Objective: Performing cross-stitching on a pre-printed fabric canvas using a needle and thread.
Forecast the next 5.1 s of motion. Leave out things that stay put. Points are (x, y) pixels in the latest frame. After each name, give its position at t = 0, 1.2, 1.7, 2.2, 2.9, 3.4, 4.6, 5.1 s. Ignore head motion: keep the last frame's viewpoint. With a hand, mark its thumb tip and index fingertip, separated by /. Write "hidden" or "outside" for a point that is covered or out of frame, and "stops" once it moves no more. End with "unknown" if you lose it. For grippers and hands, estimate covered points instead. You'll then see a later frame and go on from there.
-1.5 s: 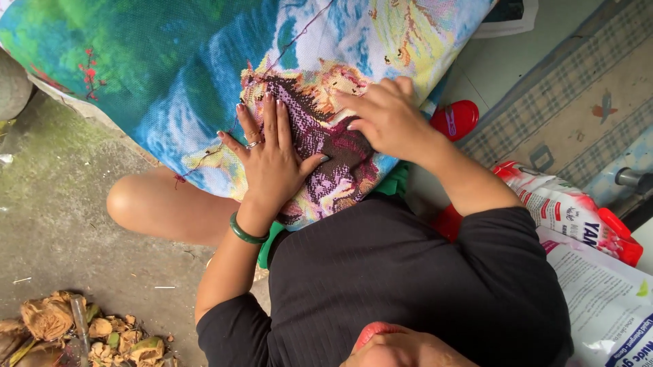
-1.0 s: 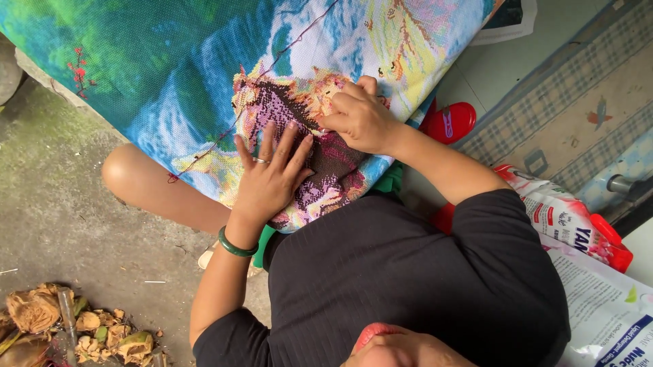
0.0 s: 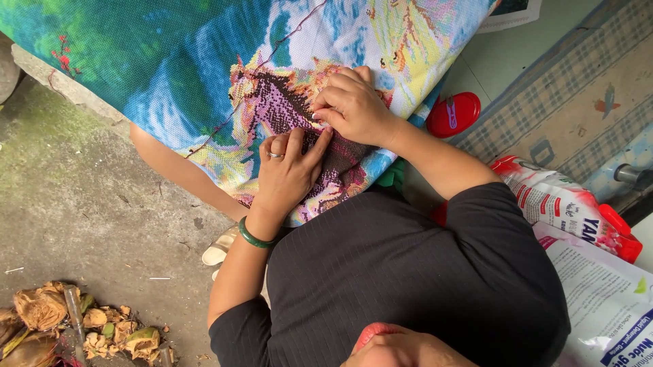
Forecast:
needle with dark red thread: (318, 117) (318, 117) (318, 118) (328, 129) (327, 125) (322, 129) (324, 133) (328, 129)
left hand: (319, 154)/(329, 128) (325, 148)/(319, 123) (324, 147)/(319, 125) (328, 147)/(320, 128) (328, 149)/(317, 126) (328, 151)/(318, 127) (315, 142)/(303, 112) (316, 138)/(308, 114)
right hand: (314, 109)/(320, 111) (316, 108)/(322, 110) (316, 110)/(322, 112) (332, 128)/(334, 126) (343, 127)/(336, 130) (327, 131)/(331, 133) (323, 138)/(332, 131) (337, 145)/(340, 133)

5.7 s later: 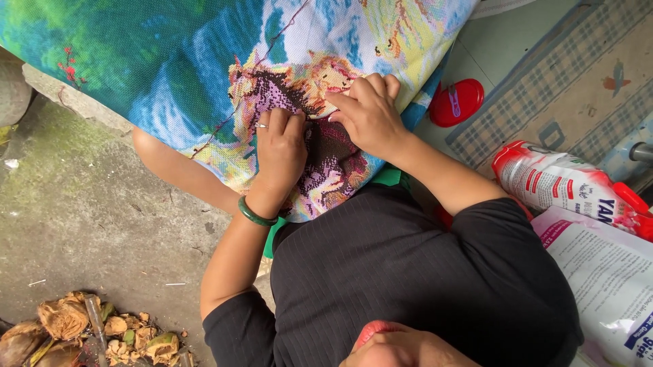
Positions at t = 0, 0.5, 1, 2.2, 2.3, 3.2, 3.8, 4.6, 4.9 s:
right hand: (327, 114)/(327, 93) (333, 104)/(336, 104) (325, 132)/(321, 125) (334, 133)/(333, 123) (343, 126)/(337, 124) (332, 128)/(327, 123) stops

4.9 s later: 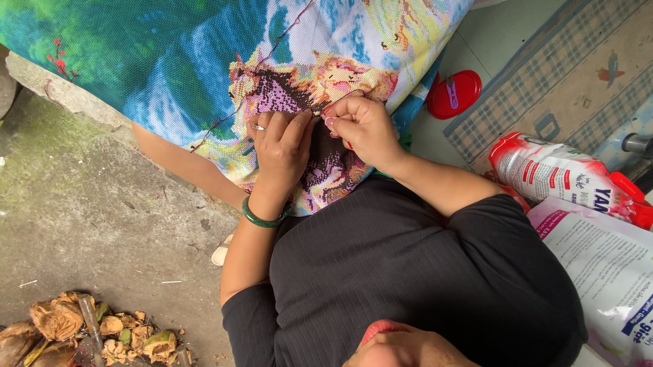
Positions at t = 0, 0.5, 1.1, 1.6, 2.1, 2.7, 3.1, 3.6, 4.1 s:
left hand: (314, 114)/(312, 113) (313, 115)/(311, 112) (314, 115)/(312, 114) (315, 116)/(311, 119) (317, 120)/(312, 120) (314, 120)/(312, 120) (314, 121)/(313, 122) (312, 123)/(310, 116) (311, 128)/(313, 116)
right hand: (331, 121)/(327, 118) (325, 123)/(323, 117) (326, 123)/(324, 120) (324, 122)/(321, 121) (326, 118)/(325, 120) (324, 119)/(324, 120) (323, 118)/(322, 121) (319, 121)/(319, 121) (319, 116)/(334, 105)

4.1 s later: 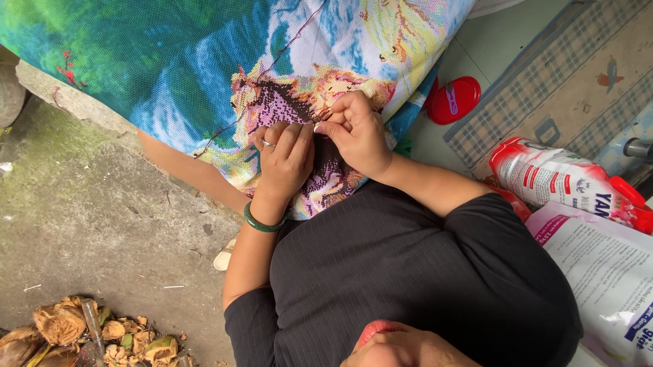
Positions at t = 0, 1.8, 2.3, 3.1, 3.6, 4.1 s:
needle with dark red thread: (317, 124) hidden hidden (361, 146) (322, 122) (319, 121)
left hand: (314, 132)/(315, 121) (306, 127)/(310, 118) (307, 128)/(311, 118) (315, 135)/(323, 126) (312, 131)/(307, 135) (314, 128)/(305, 126)

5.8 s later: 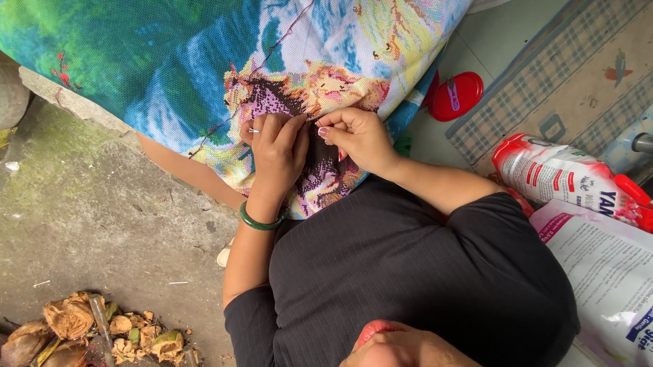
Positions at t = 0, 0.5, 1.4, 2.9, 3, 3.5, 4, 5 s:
needle with dark red thread: (314, 121) (320, 125) (318, 121) (306, 115) (303, 115) (301, 112) (302, 113) (312, 113)
right hand: (322, 132)/(320, 123) (331, 133)/(324, 130) (325, 120)/(321, 125) (315, 109)/(310, 108) (306, 107)/(306, 111) (300, 102)/(305, 105) (301, 104)/(307, 106) (315, 102)/(321, 106)

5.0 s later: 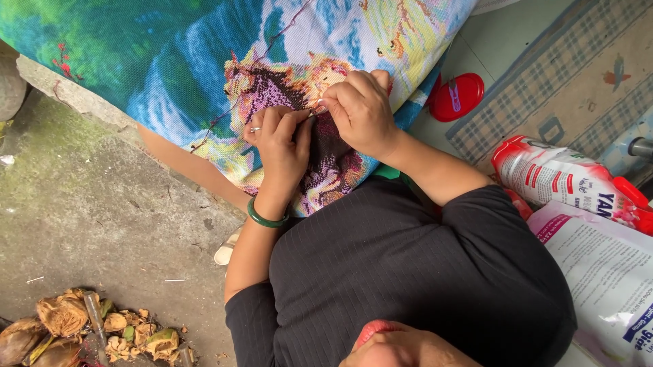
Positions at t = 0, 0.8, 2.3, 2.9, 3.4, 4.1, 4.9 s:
right hand: (321, 96)/(327, 100) (328, 129)/(324, 119) (324, 124)/(320, 120) (324, 123)/(320, 122) (322, 121)/(327, 118) (325, 82)/(331, 89) unknown

